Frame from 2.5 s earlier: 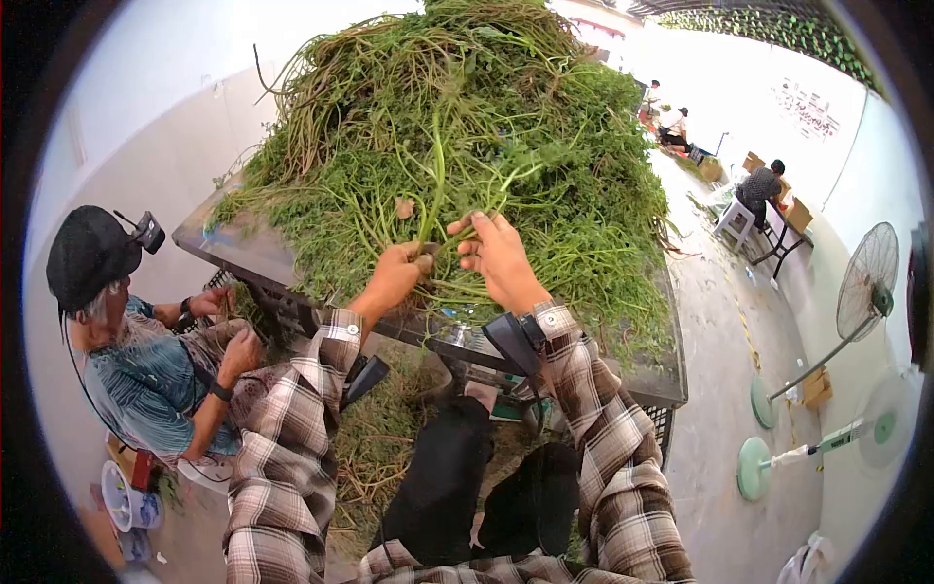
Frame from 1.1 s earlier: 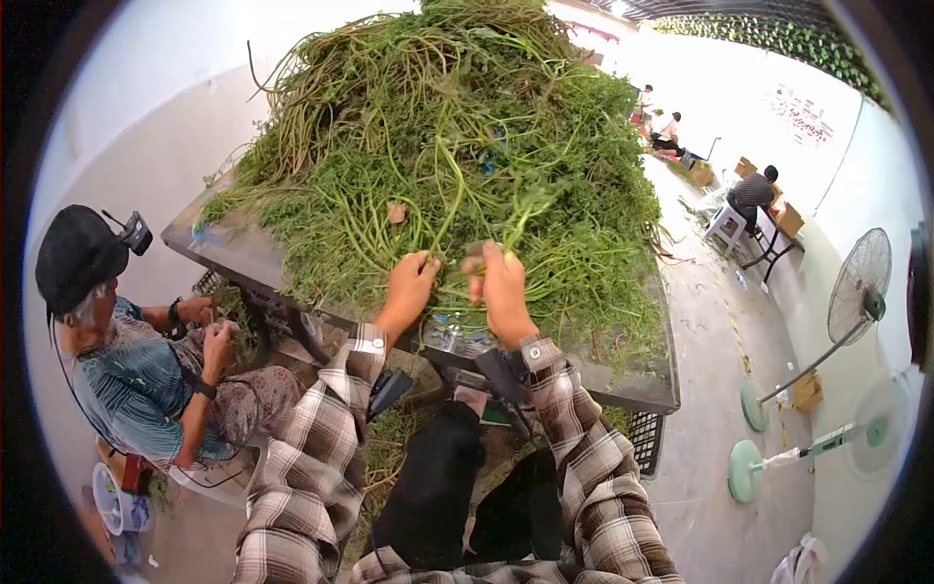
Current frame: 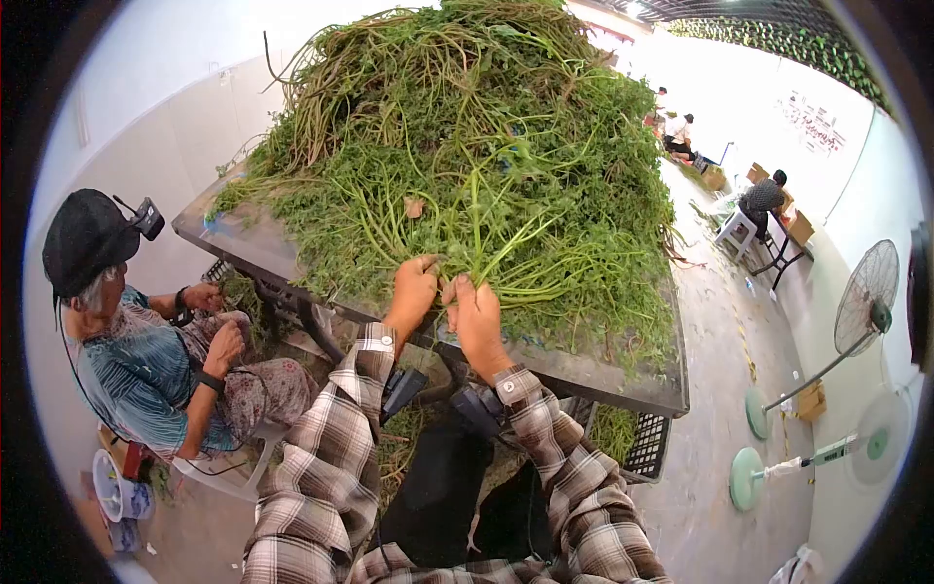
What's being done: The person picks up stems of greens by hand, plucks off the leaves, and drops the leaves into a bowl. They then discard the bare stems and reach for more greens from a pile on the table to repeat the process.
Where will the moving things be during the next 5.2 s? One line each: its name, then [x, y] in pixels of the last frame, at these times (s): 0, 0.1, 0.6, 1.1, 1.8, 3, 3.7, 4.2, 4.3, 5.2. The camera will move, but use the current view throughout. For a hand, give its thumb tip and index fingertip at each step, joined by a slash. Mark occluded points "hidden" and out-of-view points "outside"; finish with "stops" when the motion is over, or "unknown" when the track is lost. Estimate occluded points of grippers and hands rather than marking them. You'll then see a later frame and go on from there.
branched leafy green sprig: [490, 251] [487, 250] [589, 314] [535, 434] [498, 458] [499, 475] [505, 468] [501, 474] [500, 477] [498, 492]
left hand: [435, 268]/[445, 262] [438, 269]/[447, 263] [437, 271]/[441, 255] [534, 479]/[531, 473] [504, 498]/[503, 510] [481, 505]/[469, 504] [492, 494]/[487, 497] [479, 501]/[470, 504] [479, 500]/[470, 504] [469, 509]/[460, 515]
right hand: [462, 278]/[449, 300] [463, 283]/[452, 306] [569, 344]/[553, 364] [525, 480]/[522, 476] [553, 506]/[548, 481] [503, 498]/[506, 495] [509, 500]/[507, 472] [616, 447]/[608, 463] [621, 452]/[609, 467] [662, 459]/[658, 464]

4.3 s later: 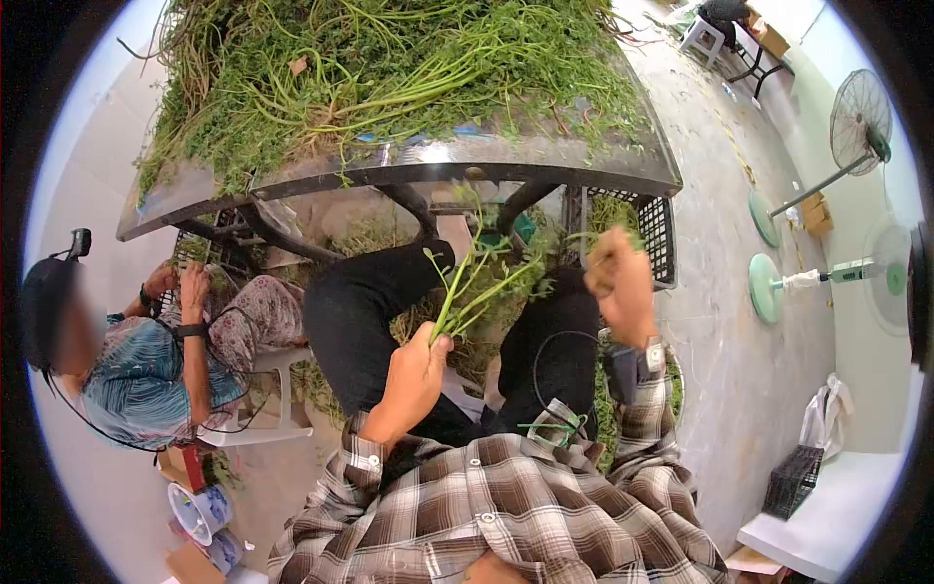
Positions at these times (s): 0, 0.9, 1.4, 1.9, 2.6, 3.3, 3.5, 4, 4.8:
branched leafy green sprig: [467, 301] [472, 320] [492, 302] [495, 305] [485, 305] [507, 310] [503, 316] [466, 303] [492, 328]
left hand: [448, 336]/[444, 345] [441, 352]/[438, 362] [458, 327]/[463, 347] [472, 333]/[471, 351] [467, 333]/[467, 348] [476, 338]/[473, 353] [475, 349]/[470, 357] [434, 331]/[439, 343] [452, 358]/[451, 372]
right hand: [606, 237]/[597, 260] [668, 252]/[665, 258] [659, 379]/[671, 373] [515, 347]/[515, 334] [540, 310]/[532, 317] [576, 302]/[574, 272] [567, 294]/[567, 287] [678, 347]/[682, 340] [577, 268]/[580, 264]

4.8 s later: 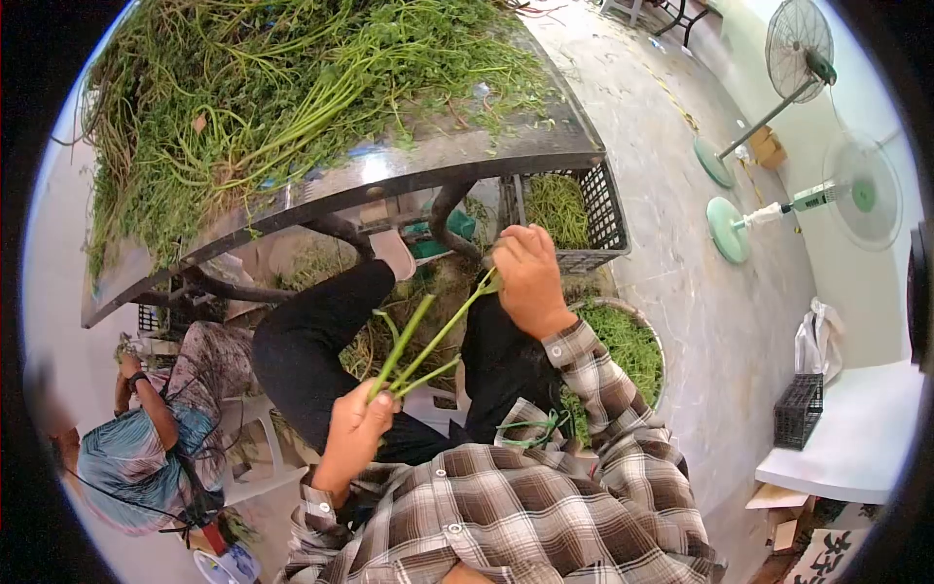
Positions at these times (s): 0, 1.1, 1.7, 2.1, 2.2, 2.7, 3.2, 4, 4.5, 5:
branched leafy green sprig: [419, 350] [417, 308] [478, 291] [462, 286] [444, 296] [477, 302] [713, 197] hidden hidden hidden
long-stemmed leafy green sprig: hidden hidden hidden hidden hidden hidden hidden [319, 103] [319, 103] [281, 92]
left hand: [381, 391]/[389, 403] [392, 338]/[412, 350] [342, 332]/[363, 336] [406, 339]/[417, 346] [425, 344]/[427, 348] [463, 374]/[465, 376] [428, 364]/[434, 375] [258, 179]/[258, 157] [241, 154]/[240, 152] [225, 158]/[231, 160]
right hand: [500, 266]/[502, 261] [408, 336]/[388, 333] [502, 256]/[482, 269] [465, 275]/[444, 294] [437, 301]/[423, 319] [495, 269]/[481, 287] [709, 186]/[692, 184] [541, 217]/[528, 220] [412, 153]/[400, 159] [286, 119]/[290, 113]

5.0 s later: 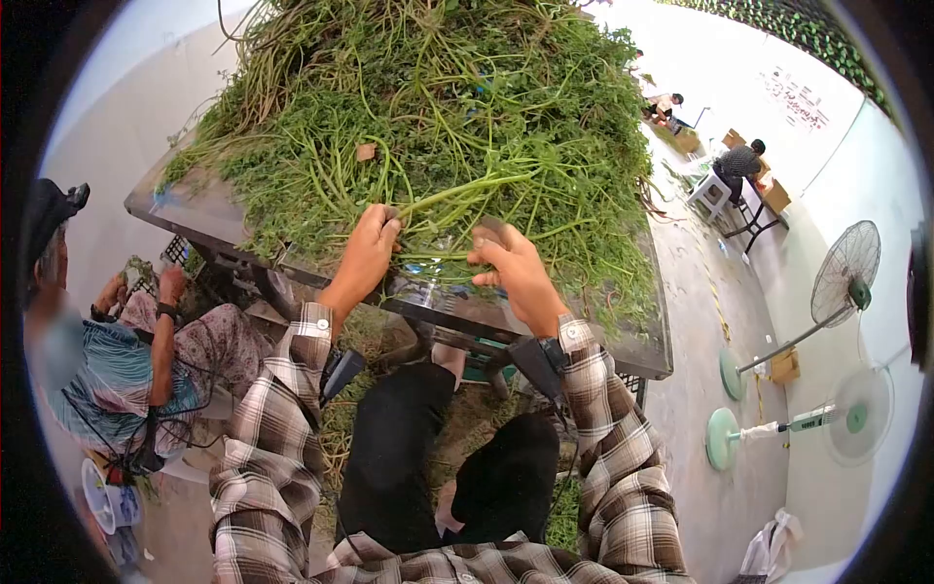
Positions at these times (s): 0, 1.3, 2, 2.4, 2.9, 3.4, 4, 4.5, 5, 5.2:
long-stemmed leafy green sprig: [464, 190] [469, 214] [478, 253] [458, 271] [476, 203] [482, 215] [499, 223] [496, 225] [516, 219] [532, 183]
left hand: [396, 219]/[396, 222] [389, 238]/[392, 229] [392, 221]/[390, 219] [389, 214]/[387, 226] [400, 232]/[396, 234] stops
right hand: [483, 238]/[477, 227] [507, 185]/[514, 209] [445, 281]/[443, 280] [421, 307]/[412, 311] [527, 175]/[513, 185] [551, 186]/[538, 205] [421, 237]/[427, 232] [415, 241]/[428, 244] [459, 212]/[464, 215] [495, 146]/[509, 152]

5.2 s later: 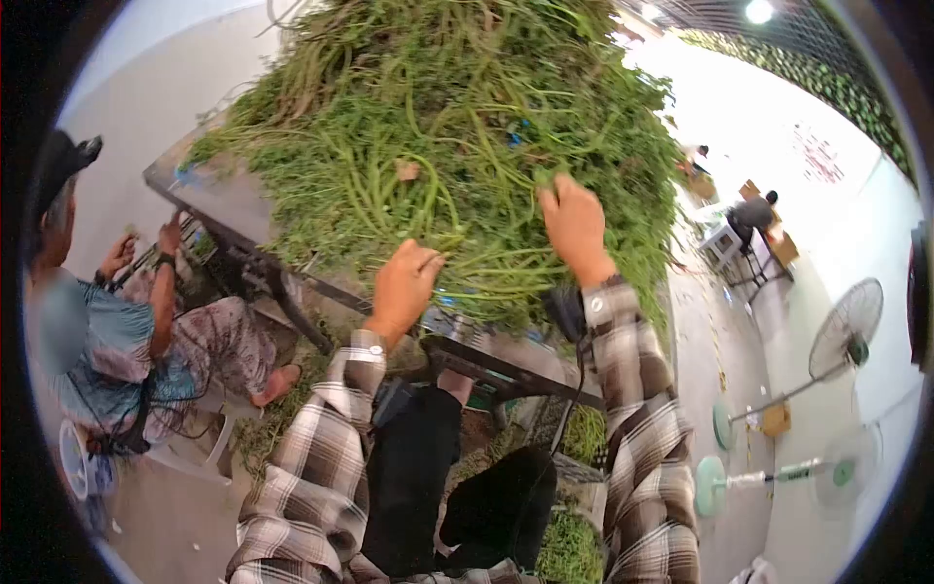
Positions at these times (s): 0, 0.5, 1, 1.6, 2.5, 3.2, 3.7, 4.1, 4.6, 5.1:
long-stemmed leafy green sprig: [569, 226] [836, 215] [830, 357] [607, 486] [507, 491] [517, 483] [510, 473] [491, 468] [489, 467] [508, 485]
left hand: [440, 262]/[435, 260] [440, 262]/[435, 255] [443, 267]/[446, 241] [571, 498]/[577, 480] [497, 489]/[501, 506] [516, 507]/[517, 506] [509, 491]/[511, 483] [499, 476]/[503, 481] [501, 478]/[508, 486] [515, 492]/[519, 503]

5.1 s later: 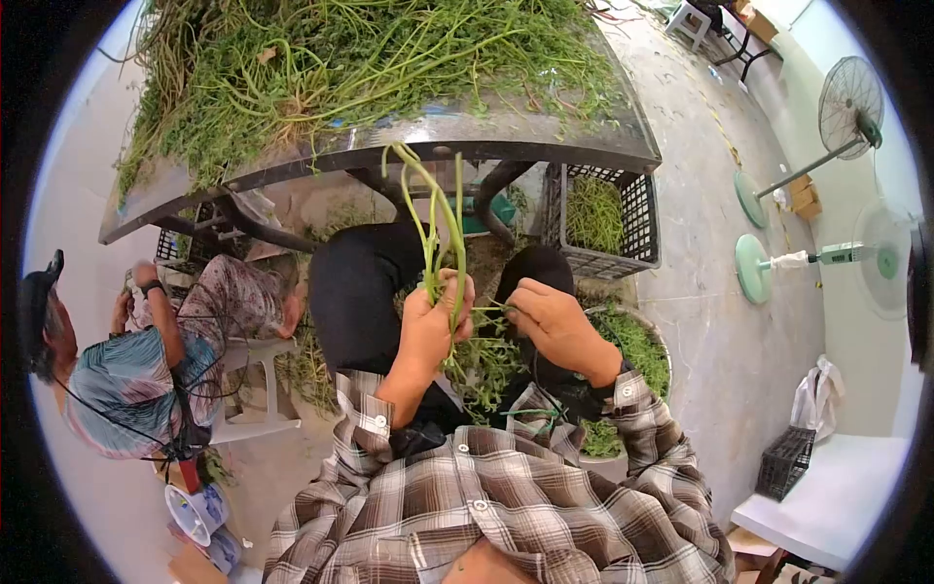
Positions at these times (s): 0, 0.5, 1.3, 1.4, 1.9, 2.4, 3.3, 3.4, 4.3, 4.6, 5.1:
long-stemmed leafy green sprig: [447, 270] [350, 270] [473, 267] [476, 267] [478, 269] [493, 284] [558, 242] [578, 233] [547, 278] [543, 287] [577, 287]
left hand: [450, 273]/[467, 289] [354, 243]/[370, 252] [478, 305]/[474, 293] [473, 301]/[473, 293] [482, 294]/[486, 312] [472, 315]/[472, 336] [417, 357]/[417, 379] [400, 338]/[402, 361] [504, 310]/[499, 289] [520, 336]/[511, 323] [502, 357]/[490, 358]
right hand: [514, 314]/[520, 308] [624, 259]/[616, 263] [479, 260]/[468, 261] [488, 260]/[477, 260] [467, 273]/[466, 273] [496, 246]/[495, 262] [588, 216]/[587, 227] [612, 207]/[606, 219] [582, 221]/[574, 233] [572, 225]/[564, 236] [636, 234]/[628, 241]

